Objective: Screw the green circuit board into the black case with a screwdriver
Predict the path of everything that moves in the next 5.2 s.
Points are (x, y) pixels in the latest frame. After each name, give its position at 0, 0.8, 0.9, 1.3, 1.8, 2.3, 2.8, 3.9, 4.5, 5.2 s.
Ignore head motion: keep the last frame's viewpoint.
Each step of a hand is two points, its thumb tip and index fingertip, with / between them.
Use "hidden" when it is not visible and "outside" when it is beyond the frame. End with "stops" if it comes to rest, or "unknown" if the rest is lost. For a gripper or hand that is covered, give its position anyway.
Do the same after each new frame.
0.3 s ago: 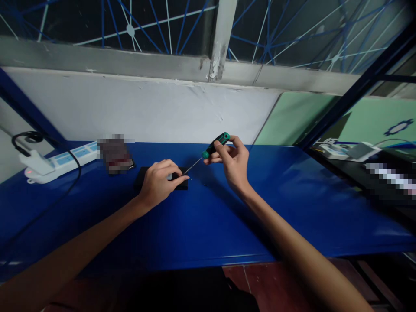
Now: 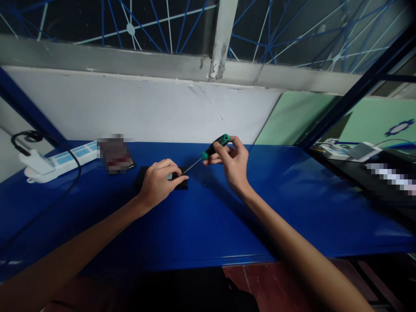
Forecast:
green and black screwdriver: (206, 154) (222, 144) (221, 144) (218, 145) (217, 146) (216, 147) (211, 156) (206, 164) stops
black case: (164, 179) (165, 167) (164, 166) (167, 169) (166, 169) (166, 169) (165, 174) (160, 176) stops
left hand: (190, 176)/(181, 177) (182, 178)/(183, 149) (180, 176)/(181, 147) (183, 181)/(185, 151) (184, 182)/(186, 152) (185, 181)/(186, 152) (184, 183)/(185, 157) (179, 186)/(184, 162) stops
right hand: (214, 142)/(219, 143) (234, 132)/(238, 135) (235, 131)/(237, 134) (230, 134)/(234, 134) (230, 135)/(235, 136) (229, 137)/(232, 136) (216, 146)/(222, 150) (209, 160)/(218, 165) (209, 157)/(219, 166) (208, 160)/(217, 168)

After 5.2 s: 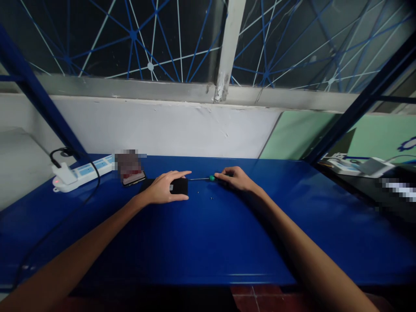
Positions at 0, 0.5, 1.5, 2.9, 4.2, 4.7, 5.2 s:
green and black screwdriver: (212, 178) (212, 176) (212, 175) (212, 175) (220, 173) (221, 180) (221, 177)
left hand: (188, 197)/(193, 173) (190, 201)/(192, 173) (190, 199)/(192, 174) (191, 198)/(193, 174) (191, 199)/(194, 174) (200, 209)/(202, 191) (196, 192)/(199, 187)
right hand: (215, 174)/(223, 181) (216, 174)/(223, 175) (216, 173)/(222, 174) (215, 172)/(220, 171) (223, 160)/(229, 175) (222, 164)/(232, 178) (222, 160)/(227, 176)

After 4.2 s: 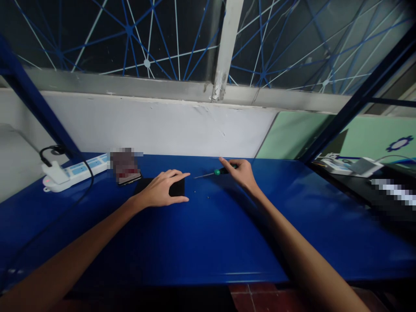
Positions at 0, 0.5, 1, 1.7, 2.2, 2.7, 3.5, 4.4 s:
green and black screwdriver: (217, 172) (218, 179) (218, 176) (215, 177) (214, 176) (215, 175) (214, 175) (206, 179)
black case: (162, 188) (160, 188) (160, 189) (160, 189) (160, 189) (164, 187) (168, 181) (163, 183)
left hand: (188, 199)/(191, 174) (196, 208)/(198, 191) (193, 191)/(195, 186) (192, 189)/(191, 191) (191, 190)/(190, 188) (184, 199)/(188, 174) (186, 192)/(187, 167) (182, 193)/(183, 171)
right hand: (220, 159)/(225, 174) (218, 163)/(229, 178) (219, 159)/(224, 175) (217, 160)/(224, 176) (216, 160)/(222, 176) (219, 159)/(222, 174) (218, 157)/(224, 175) (210, 173)/(215, 178)

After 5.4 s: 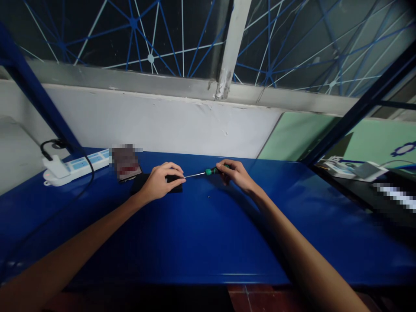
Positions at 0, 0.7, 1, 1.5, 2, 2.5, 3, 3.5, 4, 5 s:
green and black screwdriver: (209, 172) (209, 170) (208, 170) (207, 168) (214, 164) (213, 164) (211, 166) (210, 172) (209, 179) (209, 180)
black case: (160, 183) (159, 183) (159, 184) (160, 183) (160, 181) (164, 170) (165, 172) (163, 178) (161, 182) (160, 183)
left hand: (186, 180)/(185, 180) (185, 178)/(183, 180) (184, 177)/(181, 179) (186, 180)/(185, 168) (185, 191)/(186, 168) (183, 179)/(182, 157) (185, 181)/(183, 159) (186, 186)/(186, 166) (185, 191)/(186, 172) (185, 191)/(187, 173)
right hand: (215, 164)/(219, 171) (215, 164)/(217, 170) (215, 164)/(216, 167) (215, 165)/(216, 164) (222, 159)/(225, 160) (222, 158)/(224, 160) (219, 160)/(221, 162) (217, 160)/(220, 170) (212, 172)/(222, 180) (211, 173)/(222, 182)

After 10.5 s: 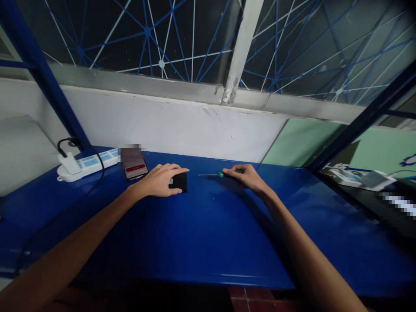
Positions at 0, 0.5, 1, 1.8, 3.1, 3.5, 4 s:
green and black screwdriver: (221, 174) (235, 163) (234, 173) (230, 176) (223, 172) stops
black case: (166, 183) (170, 184) (173, 193) (184, 192) (179, 190) stops
left hand: (181, 190)/(189, 172) (184, 181)/(181, 166) (158, 188)/(190, 180) (171, 198)/(180, 180) (203, 191)/(202, 193) (202, 190)/(199, 193) (202, 191)/(196, 192)
right hand: (223, 170)/(233, 177) (239, 155)/(247, 164) (232, 160)/(239, 167) (227, 164)/(235, 170) (225, 159)/(230, 168) (226, 159)/(229, 167) (223, 161)/(226, 166)

